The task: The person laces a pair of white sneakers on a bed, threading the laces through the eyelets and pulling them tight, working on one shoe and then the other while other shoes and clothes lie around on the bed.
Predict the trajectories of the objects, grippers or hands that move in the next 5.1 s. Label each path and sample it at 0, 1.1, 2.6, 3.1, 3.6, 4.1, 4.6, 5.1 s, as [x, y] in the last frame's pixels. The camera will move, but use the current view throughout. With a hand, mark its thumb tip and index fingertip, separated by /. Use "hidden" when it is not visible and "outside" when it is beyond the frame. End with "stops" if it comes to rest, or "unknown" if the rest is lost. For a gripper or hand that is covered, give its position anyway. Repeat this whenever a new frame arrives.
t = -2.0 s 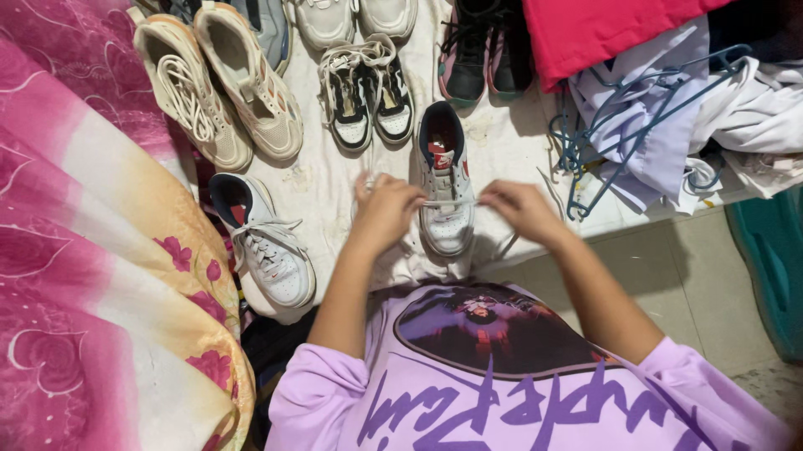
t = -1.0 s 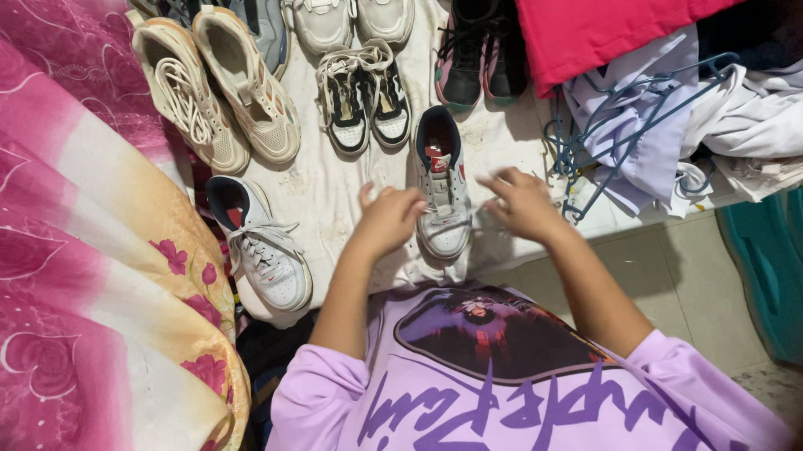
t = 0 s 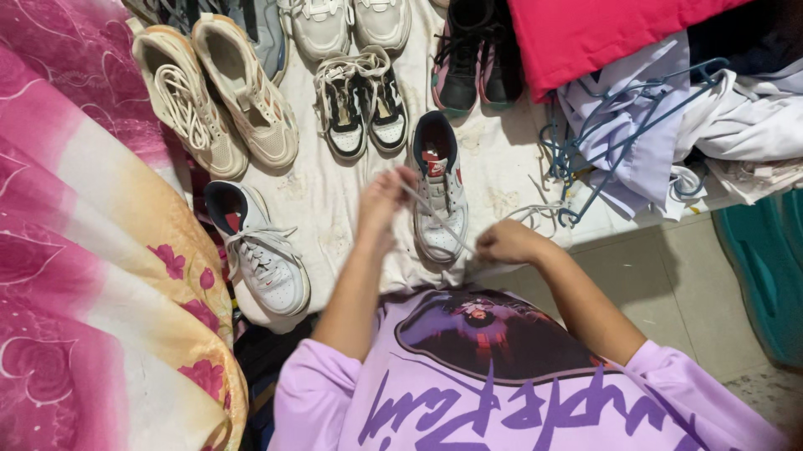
white shoelace: [442, 222] [430, 219] [439, 214] [442, 216] [433, 185] [420, 193] [433, 222] [449, 224]
left hand: [398, 172]/[413, 182] [422, 221]/[425, 229] [437, 226]/[433, 201] [440, 219]/[435, 213] [411, 100]/[399, 98] [389, 120]/[353, 97] [430, 241]/[431, 230] [442, 235]/[443, 224]
right hand: [479, 254]/[480, 255] [443, 212]/[438, 204] [447, 203]/[446, 185] [434, 234]/[463, 163] [443, 258]/[458, 185] [443, 256]/[456, 181] [444, 251]/[447, 234] [460, 228]/[461, 229]

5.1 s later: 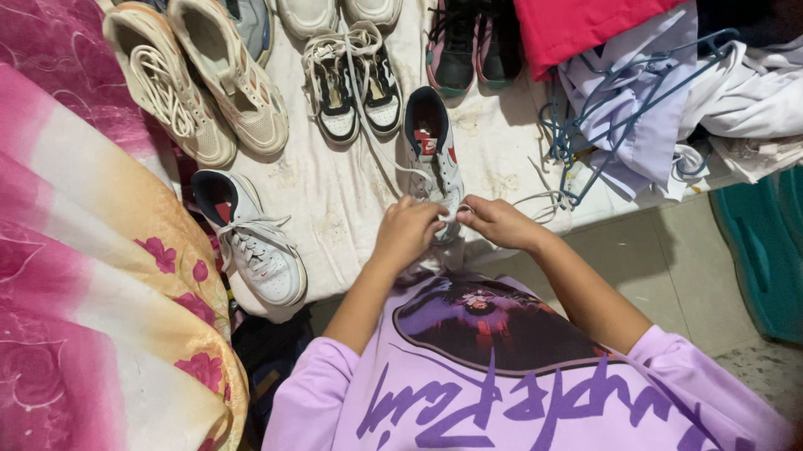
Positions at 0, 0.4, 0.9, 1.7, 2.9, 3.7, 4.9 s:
white shoelace: [449, 213] [444, 222] [455, 217] [452, 209] [472, 208] [454, 220] [433, 159]
left hand: [443, 224]/[443, 213] [445, 227]/[440, 225] [458, 227]/[452, 217] [438, 216]/[427, 203] [467, 220]/[456, 218] [430, 197]/[433, 188] [400, 108]/[406, 84]
right hand: [460, 217]/[461, 218] [455, 230]/[457, 223] [467, 220]/[471, 225] [483, 212]/[484, 213] [485, 205]/[488, 204] [468, 205]/[474, 203] [439, 234]/[461, 209]

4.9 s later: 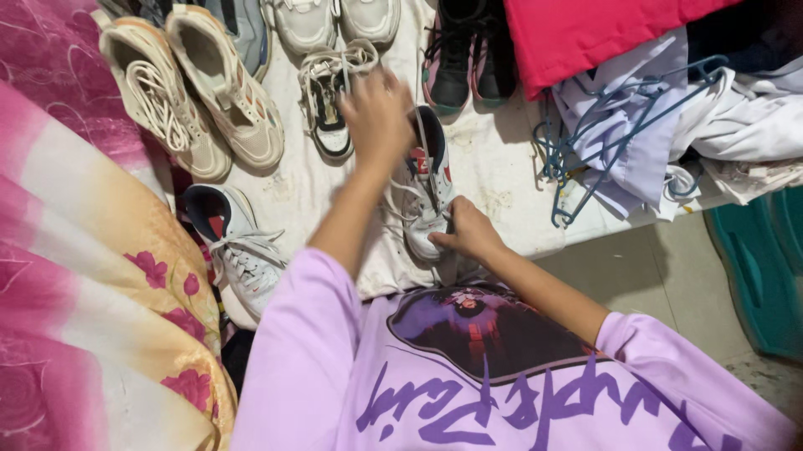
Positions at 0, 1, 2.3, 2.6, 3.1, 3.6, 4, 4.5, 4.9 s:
white shoelace: [425, 163] [406, 150] [425, 147] [426, 138] [426, 140] [423, 148] [421, 156] [419, 155] [448, 134]
left hand: [393, 113]/[398, 89] [405, 156]/[397, 150] [423, 188]/[415, 171] [419, 162]/[419, 149] [408, 141]/[415, 151] [424, 216]/[405, 193] [418, 203]/[413, 196] [418, 191]/[414, 184] [400, 126]/[401, 132]
right hand: [431, 237]/[453, 213] [416, 156]/[416, 150] [431, 179]/[430, 169] [435, 159]/[435, 157] [444, 126]/[442, 135] [435, 180]/[432, 176] [427, 203]/[439, 182] [425, 189]/[426, 173] [458, 115]/[466, 116]

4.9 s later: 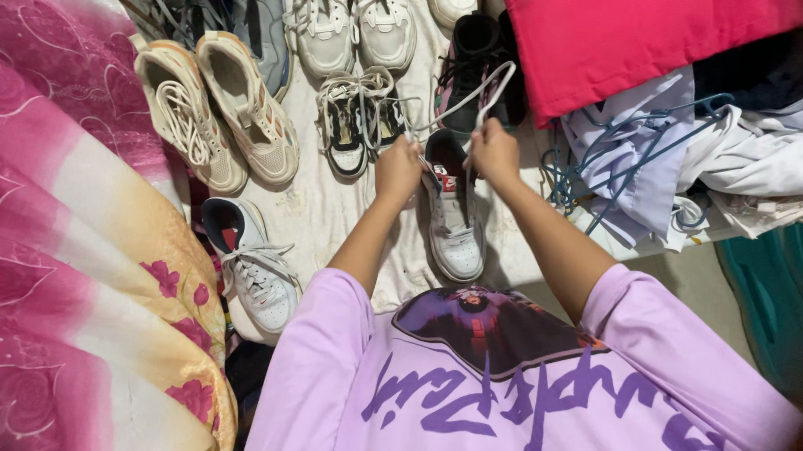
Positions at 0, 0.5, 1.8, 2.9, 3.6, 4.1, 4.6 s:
white shoelace: [462, 150] [443, 161] [445, 164] [442, 180] [452, 180] [453, 178] [460, 184]
left hand: [417, 142]/[417, 148] [440, 209]/[432, 190] [436, 196]/[441, 190] [447, 155]/[453, 158] [445, 214]/[433, 210] [446, 195]/[440, 183] [451, 212]/[455, 190]
right hand: [472, 133]/[479, 134] [456, 200]/[456, 190] [454, 195]/[453, 188] [453, 262]/[465, 187] [465, 206]/[469, 180] [467, 183]/[467, 165] [465, 212]/[475, 194]

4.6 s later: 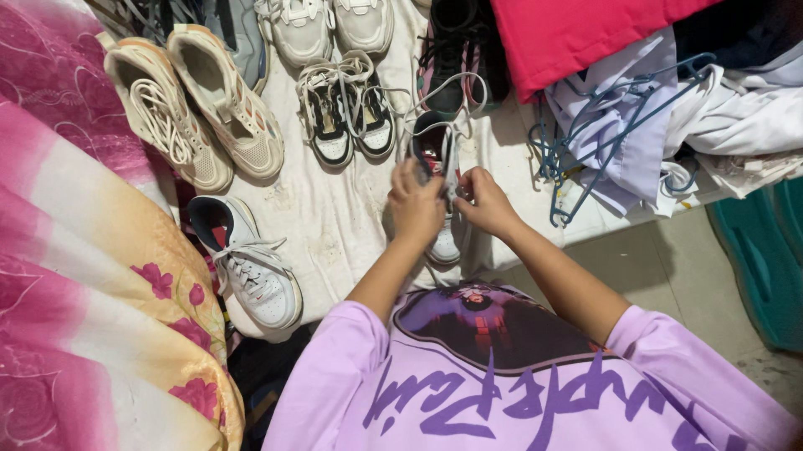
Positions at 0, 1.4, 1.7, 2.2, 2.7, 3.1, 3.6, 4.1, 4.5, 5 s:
white sneaker with red logo: [439, 188] [436, 195] [434, 212] [440, 187] [437, 181] [434, 171] stops
white shoelace: [449, 175] [440, 167] [445, 149] [461, 187] [478, 186] [444, 185] [422, 198] [450, 204] [452, 196] [450, 189]
left hand: [441, 204]/[445, 182] [432, 141]/[434, 145] [478, 168]/[484, 163] [442, 214]/[438, 210] [435, 231]/[435, 226] [451, 186]/[455, 190] [415, 123]/[429, 125] [456, 168]/[461, 174] [477, 198]/[484, 206] [465, 201]/[463, 207]
right hand: [456, 203]/[465, 184] [452, 197]/[452, 185] [448, 206]/[447, 200] [499, 156]/[489, 164] [546, 129]/[535, 135] [456, 206]/[449, 209] [440, 283]/[447, 284] [475, 200]/[468, 194] [484, 181]/[479, 178] [487, 171]/[483, 168]

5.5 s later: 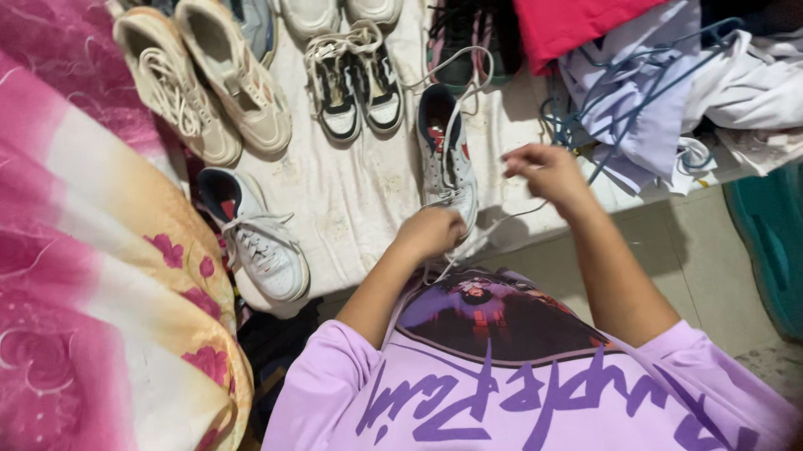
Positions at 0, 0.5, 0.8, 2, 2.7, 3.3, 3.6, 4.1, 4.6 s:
white sneaker with red logo: [447, 163] [451, 163] [449, 165] [457, 175] [449, 176] [455, 178] stops
white shoelace: [462, 219] [459, 187] [458, 184] [432, 156] [443, 148] [449, 151] [448, 145] [447, 155] [446, 156]
left hand: [461, 229]/[460, 228] [450, 186]/[452, 178] [454, 190]/[455, 179] [311, 63]/[275, 40] [417, 131]/[408, 115] [452, 188]/[449, 175] [447, 181]/[444, 162] [446, 140]/[437, 134] [437, 143]/[441, 129]
right hand: [511, 164]/[506, 160] [474, 186]/[480, 189] [467, 187]/[473, 190] [460, 167]/[458, 159] [483, 173]/[463, 163] [483, 175]/[456, 161] [481, 175]/[458, 163] [481, 176]/[459, 164] [479, 173]/[451, 158]

